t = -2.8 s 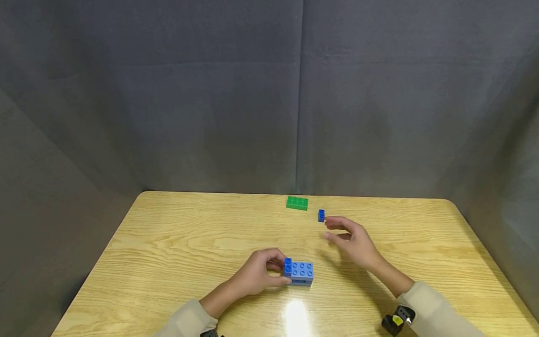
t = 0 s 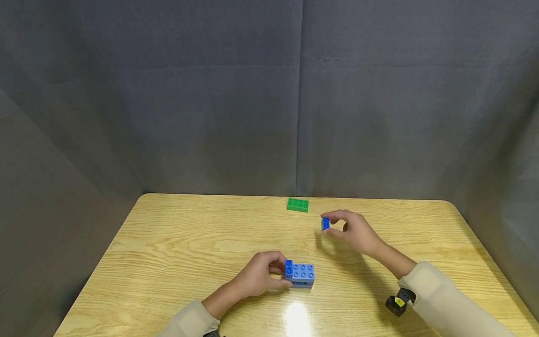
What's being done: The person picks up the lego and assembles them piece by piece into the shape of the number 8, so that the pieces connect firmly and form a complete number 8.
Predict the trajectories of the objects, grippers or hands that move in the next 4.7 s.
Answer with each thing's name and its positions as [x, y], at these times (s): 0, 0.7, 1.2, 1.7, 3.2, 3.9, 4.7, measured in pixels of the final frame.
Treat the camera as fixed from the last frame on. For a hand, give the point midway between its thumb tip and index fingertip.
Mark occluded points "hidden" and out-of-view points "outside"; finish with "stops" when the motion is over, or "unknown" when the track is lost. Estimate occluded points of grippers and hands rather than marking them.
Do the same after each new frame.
small dark blue lego brick: [325, 224] [319, 247] [314, 261] [313, 268] stops
left hand: [291, 271] [291, 271] [291, 271] [291, 271] [291, 272] [291, 271] [279, 251]
right hand: [321, 221] [314, 243] [309, 255] [308, 262] [306, 266] stops

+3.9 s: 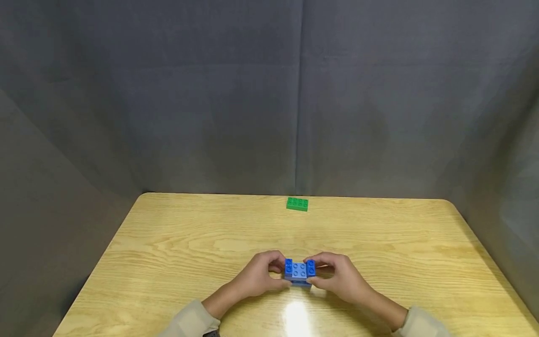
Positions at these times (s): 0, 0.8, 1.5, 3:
left hand: [290, 270] [279, 250] [276, 212] [293, 200]

